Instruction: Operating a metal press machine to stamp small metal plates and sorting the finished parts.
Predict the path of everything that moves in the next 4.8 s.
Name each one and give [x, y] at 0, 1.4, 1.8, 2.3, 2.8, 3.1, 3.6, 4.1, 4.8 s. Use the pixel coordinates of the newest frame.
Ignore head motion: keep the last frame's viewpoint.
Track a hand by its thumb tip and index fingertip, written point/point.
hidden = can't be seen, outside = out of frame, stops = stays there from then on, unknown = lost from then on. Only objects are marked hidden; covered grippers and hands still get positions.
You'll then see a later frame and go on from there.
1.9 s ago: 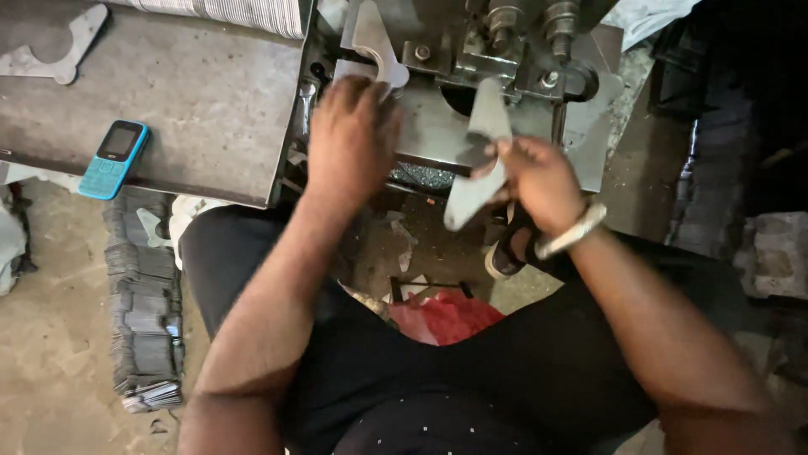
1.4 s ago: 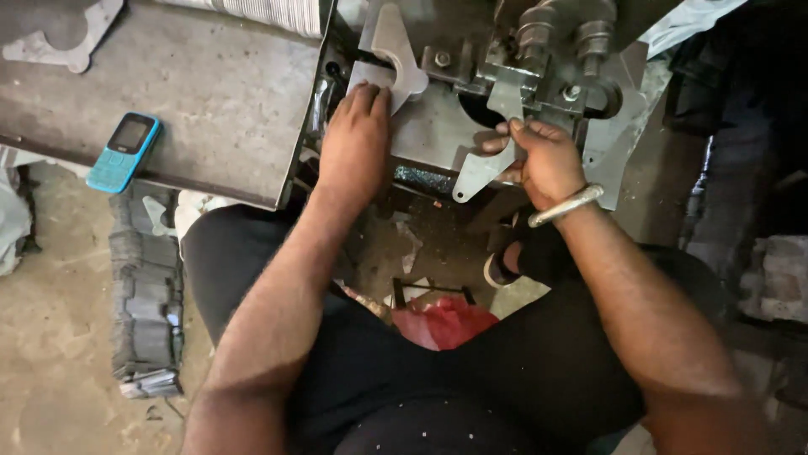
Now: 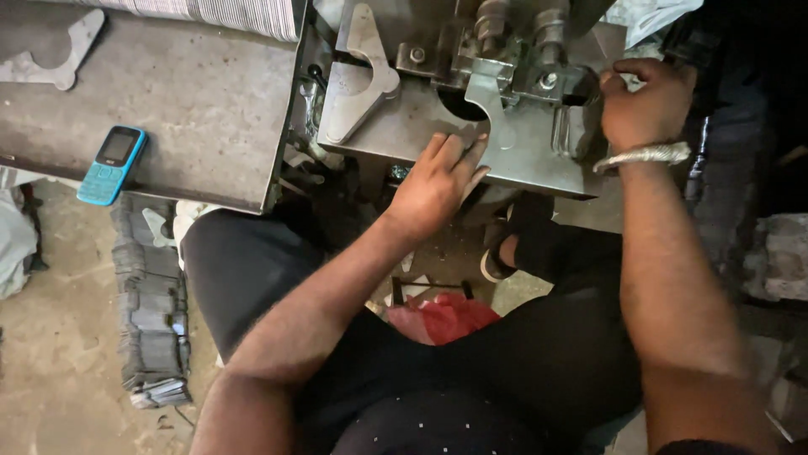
notched metal plate: [496, 116] [495, 120] [490, 124] [616, 106] [606, 91] [607, 95] [607, 95] hidden hidden
notched metal plate: [377, 76] [377, 76] [437, 111] [498, 111] [504, 112] [498, 106] [495, 147] [500, 123] [582, 117]
notched metal plate: hidden hidden [387, 62] [387, 62] [387, 62] [387, 62] [387, 62] [387, 62] [496, 99]
left hand: [479, 173]/[483, 135] [373, 108]/[367, 76] [418, 143]/[421, 111] [489, 162]/[490, 126] [485, 168]/[490, 127] [485, 166]/[491, 134] [410, 109]/[396, 71] [381, 102]/[376, 73] [476, 145]/[483, 116]
right hand: [611, 79]/[619, 70] [502, 104]/[492, 116] [497, 110]/[485, 119] [632, 100]/[630, 99] [615, 79]/[620, 65] [510, 152]/[496, 115] [495, 144]/[487, 150] [502, 102]/[491, 113] [588, 110]/[588, 108]

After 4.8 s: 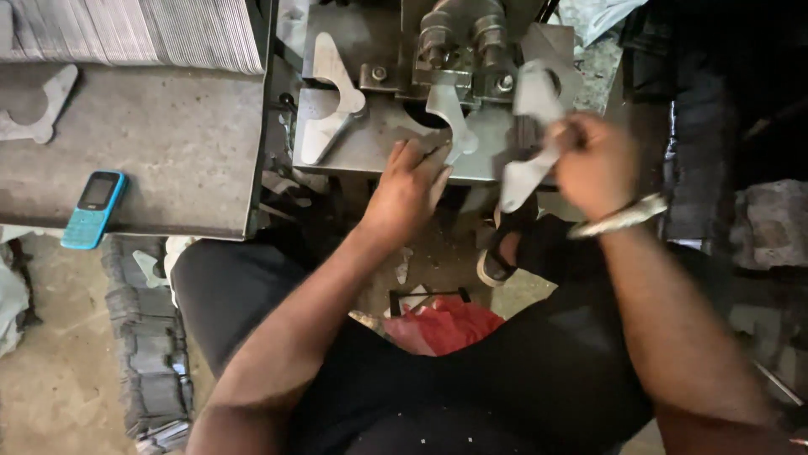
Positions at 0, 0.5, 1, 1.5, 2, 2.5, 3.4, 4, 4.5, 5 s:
notched metal plate: [545, 136] [568, 102] [564, 116] [564, 116] [564, 116] [564, 116] hidden hidden hidden hidden
notched metal plate: [458, 130] [466, 133] [463, 134] [473, 156] [468, 154] [460, 150] [590, 114] [571, 105] stops
notched metal plate: [346, 99] [346, 99] [346, 99] [346, 99] [346, 99] [403, 141] [479, 135] [468, 131] [461, 163] [464, 144]
left hand: [447, 175]/[449, 146] [458, 183]/[459, 149] [461, 192]/[461, 164] [364, 149]/[345, 119] [350, 143]/[347, 117] [393, 181]/[396, 156] [469, 186]/[470, 152] [464, 186]/[464, 156] [361, 149]/[340, 121] [353, 142]/[347, 115]
right hand: [551, 128]/[552, 126] [572, 73]/[572, 70] [478, 183]/[463, 141] [473, 141]/[465, 154] [470, 125]/[463, 138] [464, 127]/[455, 141] [596, 78]/[598, 74] [479, 171]/[463, 137] [463, 149]/[453, 161] [468, 126]/[458, 138]

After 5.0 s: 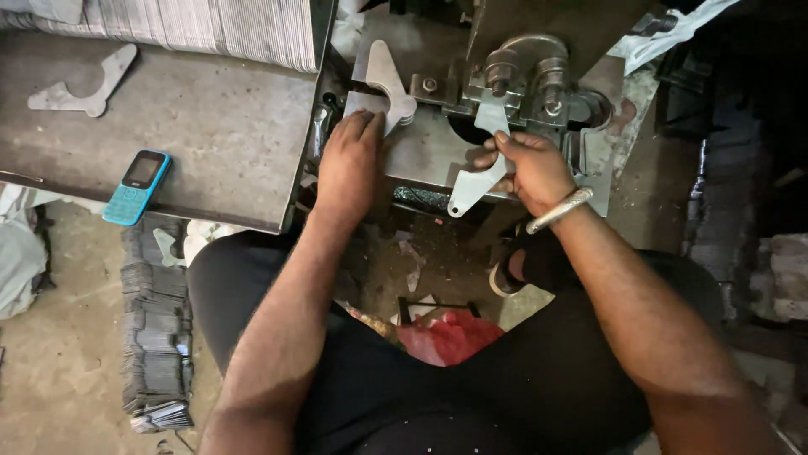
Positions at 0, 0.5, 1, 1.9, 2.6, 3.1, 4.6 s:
notched metal plate: [497, 154] [497, 198] [614, 122] [616, 120] [616, 120] [616, 120] hidden
notched metal plate: [396, 100] [494, 140] [502, 144] [473, 174] [489, 154] [483, 176] [601, 120]
notched metal plate: hidden [393, 103] [393, 103] [393, 103] [393, 103] [466, 142] [485, 160]
left hand: [382, 139]/[379, 112] [466, 189]/[474, 161] [482, 194]/[494, 162] [470, 193]/[462, 148] [379, 145]/[372, 112] [441, 184]/[450, 158] [488, 199]/[486, 163]
right hand: [499, 135]/[487, 146] [519, 155]/[517, 153] [628, 95]/[631, 90] [501, 195]/[493, 182] [496, 134]/[484, 143] [504, 150]/[497, 152] [504, 198]/[498, 153]

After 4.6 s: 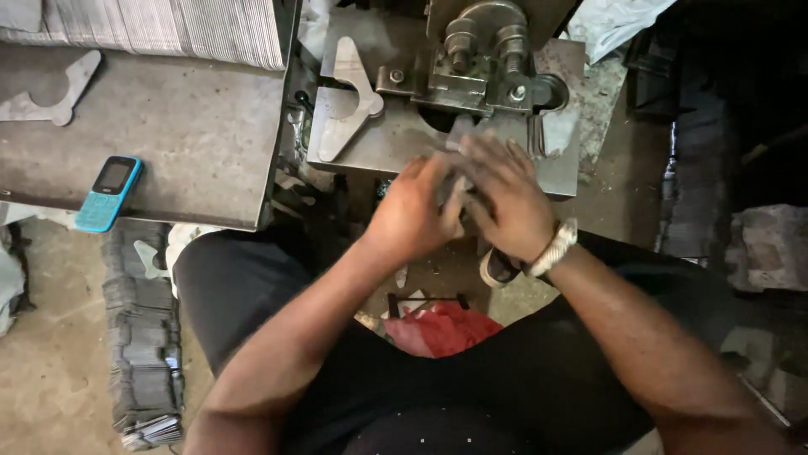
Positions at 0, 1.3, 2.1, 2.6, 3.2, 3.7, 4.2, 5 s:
notched metal plate: [460, 152] [530, 151] [568, 95] [568, 95] [568, 95] [568, 95] [568, 95] hidden
notched metal plate: [364, 100] [457, 132] [477, 127] [477, 140] [459, 133] [466, 143] [467, 187] [575, 93]
notched metal plate: hidden [364, 96] [364, 96] [364, 96] [364, 96] [364, 96] [462, 134] [468, 129]
left hand: [465, 191]/[462, 156] [444, 176]/[449, 149] [460, 183]/[470, 156] [468, 190]/[473, 158] [349, 137]/[336, 106] [365, 126]/[357, 103] [439, 179]/[447, 147] [459, 179]/[458, 142]
right hand: [483, 190]/[473, 146] [544, 141]/[543, 139] [607, 76]/[606, 66] [529, 162]/[535, 109] [467, 120]/[457, 128] [470, 122]/[460, 130] [489, 141]/[484, 140] [588, 81]/[589, 75]

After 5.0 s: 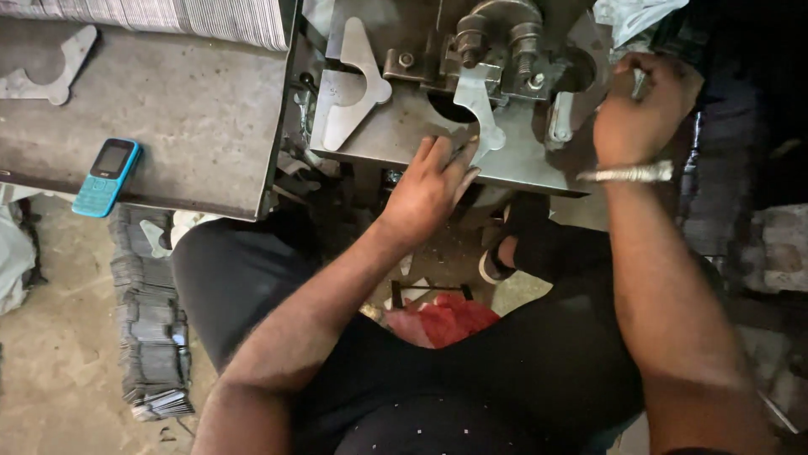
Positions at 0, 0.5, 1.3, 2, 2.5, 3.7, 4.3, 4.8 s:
notched metal plate: [485, 124] [467, 132] [487, 132] [587, 127] [599, 84] [597, 80] [597, 80] hidden
notched metal plate: [371, 85] [371, 85] [371, 85] [487, 124] [493, 123] [479, 129] [474, 124] [616, 103]
notched metal plate: hidden hidden hidden [377, 82] [377, 82] [377, 82] [404, 101] [484, 120]
left hand: [472, 177]/[473, 138] [469, 178]/[467, 143] [368, 119]/[367, 90] [472, 176]/[477, 145] [479, 178]/[483, 140] [364, 121]/[353, 92] [397, 139]/[402, 107] [481, 175]/[482, 141]
right hand: [615, 76]/[616, 68] [485, 173]/[472, 140] [489, 108]/[479, 124] [596, 126]/[592, 124] [621, 67]/[625, 56] [486, 107]/[475, 118] [482, 104]/[475, 111] [634, 78]/[636, 77]

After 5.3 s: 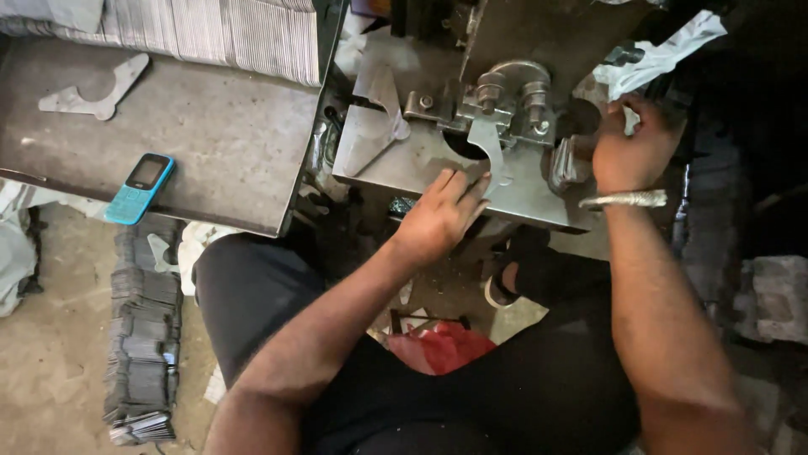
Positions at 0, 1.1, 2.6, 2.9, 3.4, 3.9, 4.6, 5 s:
notched metal plate: [494, 159] [493, 169] [596, 132] [603, 129] [603, 129] [603, 129] hidden hidden
notched metal plate: [393, 123] [393, 123] [489, 150] [488, 150] [492, 177] [490, 164] [583, 161] [605, 138]
notched metal plate: hidden hidden [397, 117] [397, 117] [397, 117] [397, 117] [493, 149] [495, 154]
left hand: [481, 208]/[485, 175] [381, 151]/[380, 129] [479, 203]/[487, 169] [480, 205]/[489, 174] [395, 152]/[381, 121] [383, 149]/[382, 126] [480, 198]/[483, 172] [482, 203]/[486, 170]
right hand: [610, 111]/[616, 102] [498, 145]/[490, 158] [613, 104]/[616, 94] [509, 189]/[501, 153] [501, 168]/[490, 180] [499, 146]/[487, 157] [600, 151]/[599, 148] [623, 105]/[627, 101]

